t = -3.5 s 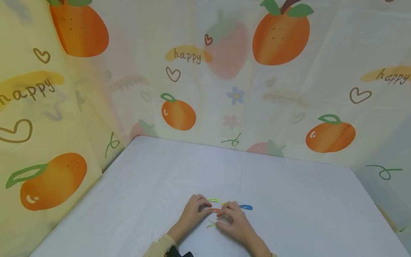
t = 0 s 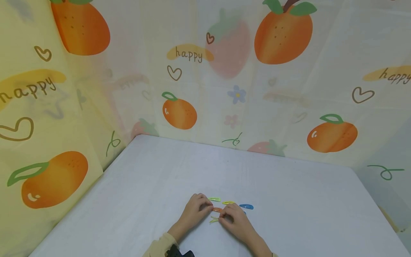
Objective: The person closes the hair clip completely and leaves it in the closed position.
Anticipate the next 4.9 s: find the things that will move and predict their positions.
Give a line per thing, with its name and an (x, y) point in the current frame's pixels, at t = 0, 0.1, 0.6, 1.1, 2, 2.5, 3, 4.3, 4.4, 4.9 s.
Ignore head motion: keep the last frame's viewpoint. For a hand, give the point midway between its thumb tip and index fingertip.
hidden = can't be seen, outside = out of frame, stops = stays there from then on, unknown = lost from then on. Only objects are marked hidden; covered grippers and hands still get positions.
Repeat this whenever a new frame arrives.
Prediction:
left hand: (209, 205) (209, 205) (209, 205) (209, 205) (214, 212) (214, 214) (212, 213) (212, 213) (212, 213) (210, 203)

